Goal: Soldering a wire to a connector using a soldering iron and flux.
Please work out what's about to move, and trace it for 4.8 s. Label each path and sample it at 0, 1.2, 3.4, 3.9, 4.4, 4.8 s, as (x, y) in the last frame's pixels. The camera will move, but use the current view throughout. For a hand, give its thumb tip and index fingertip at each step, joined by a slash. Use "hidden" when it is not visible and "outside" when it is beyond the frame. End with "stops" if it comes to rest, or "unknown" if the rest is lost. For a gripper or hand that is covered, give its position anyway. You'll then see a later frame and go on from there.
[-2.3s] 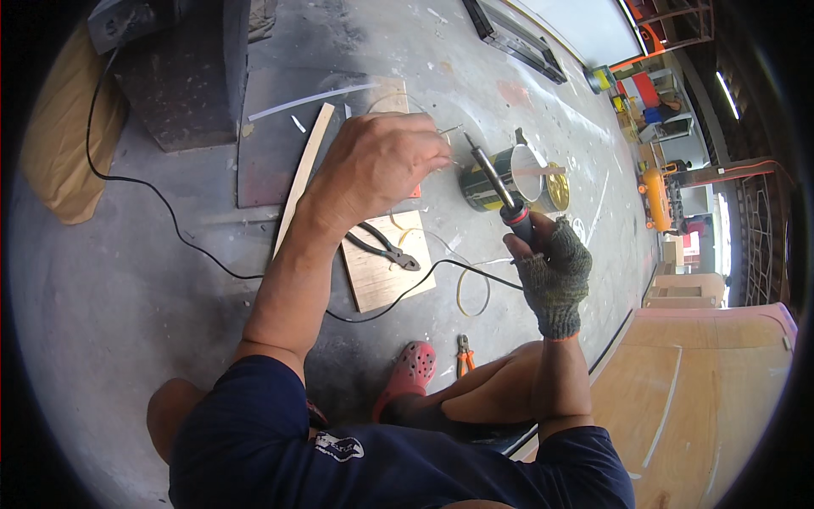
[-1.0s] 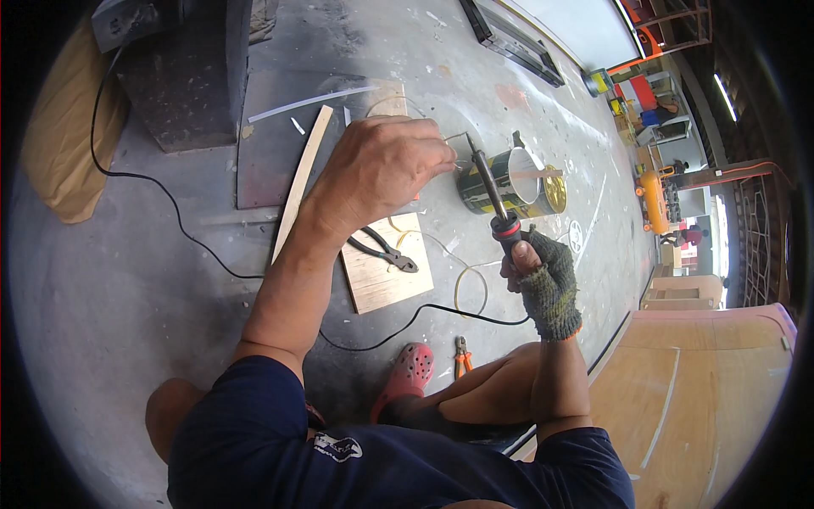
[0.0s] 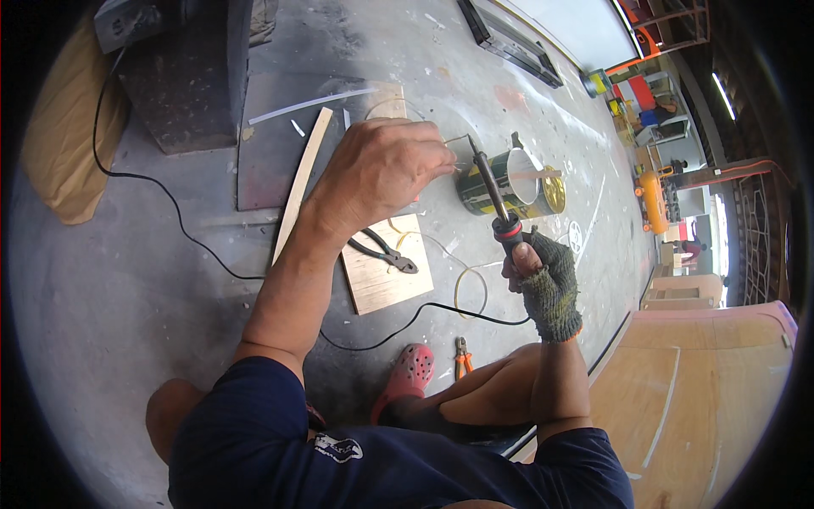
red and black soldering iron: (505, 223) (523, 357) (381, 300) stops
orange-handled cutting pliers: (463, 360) (463, 360) (468, 344) (547, 203) (439, 191) (413, 223)
thin red and black wire: (459, 168) (337, 229) (381, 176) (409, 269) (381, 294) (378, 344)
coiled silver solder wire: (450, 141) (373, 159) hidden (383, 187) (366, 235) (353, 248)
left hand: (448, 170)/(449, 161) (365, 159)/(359, 149) (406, 77)/(401, 63) (439, 180)/(428, 164) (412, 243)/(410, 226) (409, 264)/(403, 249)
right hand: (517, 240)/(508, 261) (446, 410)/(445, 404) (463, 367)/(471, 362) (521, 232)/(510, 211) (431, 235)/(404, 201) (419, 259)/(387, 222)

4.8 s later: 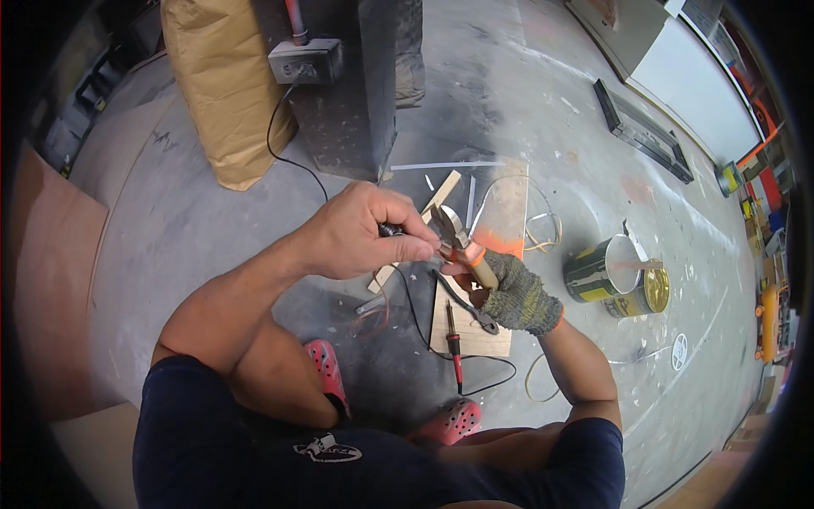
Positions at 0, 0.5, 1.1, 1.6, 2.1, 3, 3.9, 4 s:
orange-handled cutting pliers: (463, 249) (465, 247) (466, 249) (466, 251) (467, 250) (464, 248) (452, 233) (451, 232)
thin red and black wire: (385, 305) (386, 294) (378, 303) (394, 291) (383, 301) (381, 300) (400, 254) (401, 254)
coiled silver solder wire: (390, 230) (393, 232) (390, 235) (390, 236) (390, 237) (389, 237) (359, 187) (360, 188)
left hand: (426, 255)/(429, 247) (425, 258)/(428, 249) (424, 263)/(427, 254) (424, 265)/(429, 255) (423, 268)/(427, 256) (421, 263)/(424, 254) (401, 176)/(403, 175) (403, 178)/(404, 177)
right hand: (469, 288)/(448, 247) (470, 282)/(450, 242) (472, 299)/(451, 245) (474, 296)/(453, 248) (474, 295)/(453, 250) (473, 291)/(469, 281) (463, 298)/(431, 262) (462, 297)/(430, 261)

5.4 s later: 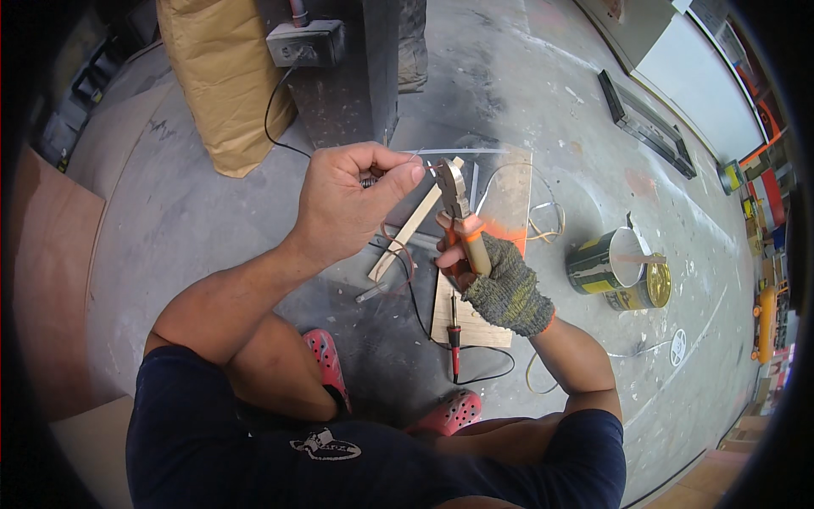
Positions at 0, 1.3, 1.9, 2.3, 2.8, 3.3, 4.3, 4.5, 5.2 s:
red and black soldering iron: (454, 336) (454, 336) (454, 336) (454, 336) (453, 330) (496, 346) (501, 341) (497, 335) (518, 336)
orange-handled cutting pliers: (462, 220) (464, 217) (599, 310) hidden hidden hidden hidden hidden hidden
thin red and black wire: (404, 249) (406, 248) (423, 280) (382, 364) (416, 374) (422, 392) (426, 372) (431, 375) (439, 382)
coiled silver solder wire: (369, 181) (368, 179) (401, 292) (409, 317) (414, 323) (450, 343) hidden hidden (466, 227)
left hand: (418, 171)/(421, 168) (414, 169)/(418, 166) (411, 239)/(402, 241) (410, 327)/(403, 327) (419, 322)/(418, 318) (455, 346)/(454, 344) (406, 297)/(402, 297) (436, 224)/(427, 222) (478, 336)/(474, 344)
right hand: (452, 278)/(442, 260) (458, 272)/(445, 252) (590, 335)/(588, 315) (488, 448)/(496, 437) (443, 351)/(456, 338) (465, 352)/(470, 354) (471, 341)/(479, 346) (468, 337)/(475, 341) (488, 330)/(494, 337)

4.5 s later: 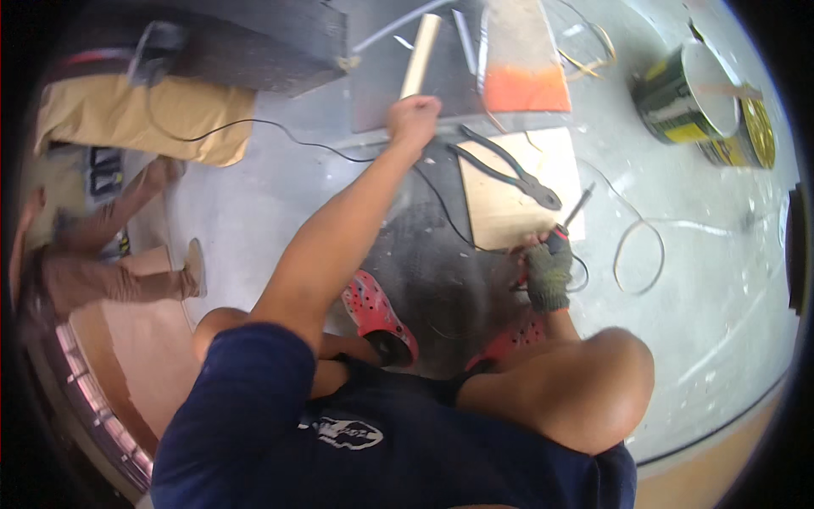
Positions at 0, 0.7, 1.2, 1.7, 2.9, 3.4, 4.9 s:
red and black soldering iron: (561, 230) (586, 234) (576, 221) (561, 218) (576, 227) (554, 260) (547, 254)
left hand: (442, 102)/(434, 103) (537, 235)/(537, 245) (524, 228)/(525, 230) (516, 243)/(514, 241) (530, 224)/(526, 224) (525, 212)/(517, 214) (524, 211)/(517, 214)
right hand: (529, 234)/(541, 238) (549, 224)/(560, 232) (532, 232)/(549, 227) (528, 240)/(537, 233) (551, 241)/(566, 235) (551, 278)/(558, 266) (545, 270)/(554, 261)

